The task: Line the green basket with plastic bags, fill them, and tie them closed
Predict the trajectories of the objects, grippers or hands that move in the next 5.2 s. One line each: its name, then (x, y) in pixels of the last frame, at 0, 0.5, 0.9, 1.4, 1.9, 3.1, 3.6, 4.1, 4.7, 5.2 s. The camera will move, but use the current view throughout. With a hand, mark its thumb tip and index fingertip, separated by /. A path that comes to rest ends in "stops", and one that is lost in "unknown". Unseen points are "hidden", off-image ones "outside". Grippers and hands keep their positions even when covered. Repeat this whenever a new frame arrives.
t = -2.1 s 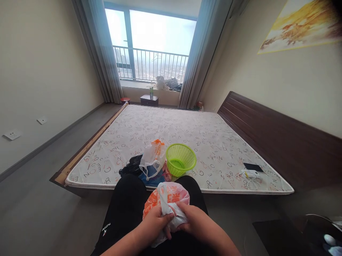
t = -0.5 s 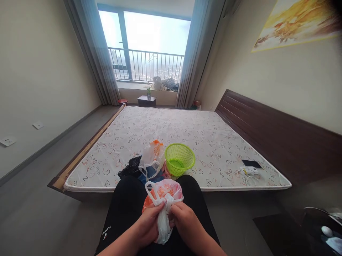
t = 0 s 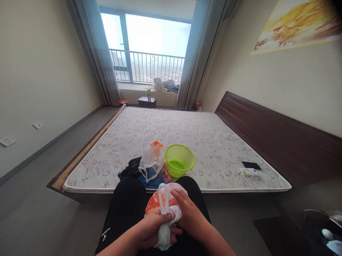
left hand: (174, 212)/(176, 212) (178, 227)/(177, 230) (171, 236)/(181, 243) (171, 237)/(182, 239) (172, 234)/(180, 231) (174, 236)/(182, 229) unknown
right hand: (172, 212)/(169, 192) (165, 220)/(165, 223) (166, 226)/(171, 226) (165, 232)/(167, 227) (165, 226)/(164, 223) (164, 224)/(162, 220) (165, 216)/(164, 217) (165, 218)/(163, 216) (172, 211)/(169, 219) (187, 193)/(187, 195)

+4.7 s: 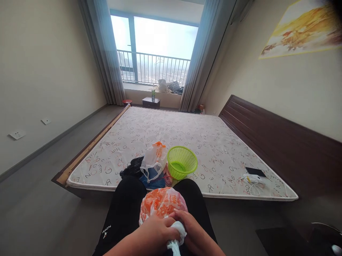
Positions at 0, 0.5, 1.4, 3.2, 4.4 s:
filled orange-and-white plastic bag: (163, 206) (165, 203) (183, 203) (113, 159) (115, 159)
white plastic bag with orange logo: (154, 159) (154, 159) (154, 159) (154, 159) (157, 169)
left hand: (171, 244)/(176, 241) (174, 230)/(185, 226) (150, 189)/(158, 191) (115, 170)/(113, 164) (158, 172)/(156, 173)
right hand: (173, 213)/(169, 221) (188, 196)/(188, 197) (217, 181)/(216, 178) (187, 197)/(187, 190) (158, 182)/(166, 170)

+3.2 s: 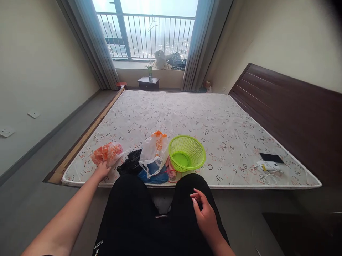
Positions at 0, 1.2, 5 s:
white plastic bag with orange logo: (154, 151) (157, 166) (191, 149)
left hand: (110, 167)/(108, 160) (155, 178)/(154, 177) (187, 141)/(187, 142)
right hand: (194, 201)/(194, 191) (158, 185)/(167, 168) (208, 155)/(208, 153)

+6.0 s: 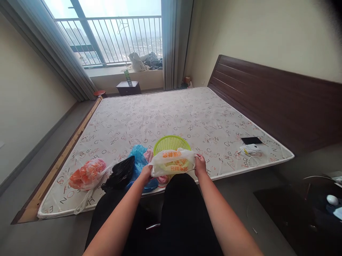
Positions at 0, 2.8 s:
green plastic basket: (172, 151) (168, 173)
left hand: (154, 164)/(155, 165) (157, 148)/(158, 150)
right hand: (194, 156)/(196, 154) (179, 144)/(182, 149)

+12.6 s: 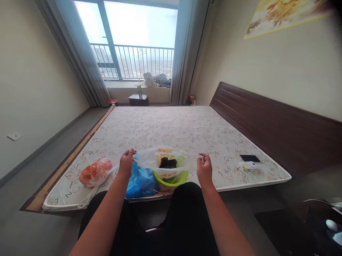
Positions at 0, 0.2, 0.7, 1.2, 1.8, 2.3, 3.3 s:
white plastic bag with orange logo: (167, 161) (167, 164) (172, 172) (171, 171) (176, 173) (173, 173) (178, 178)
black plastic bag: (168, 164) (168, 164) (174, 176) (172, 174) (178, 174) (182, 174) hidden
left hand: (135, 148)/(136, 154) (144, 147)/(149, 149) (162, 153)/(164, 154) (162, 157)/(160, 150) (172, 174)/(173, 167) (172, 166)/(173, 165) (181, 169)/(181, 172)

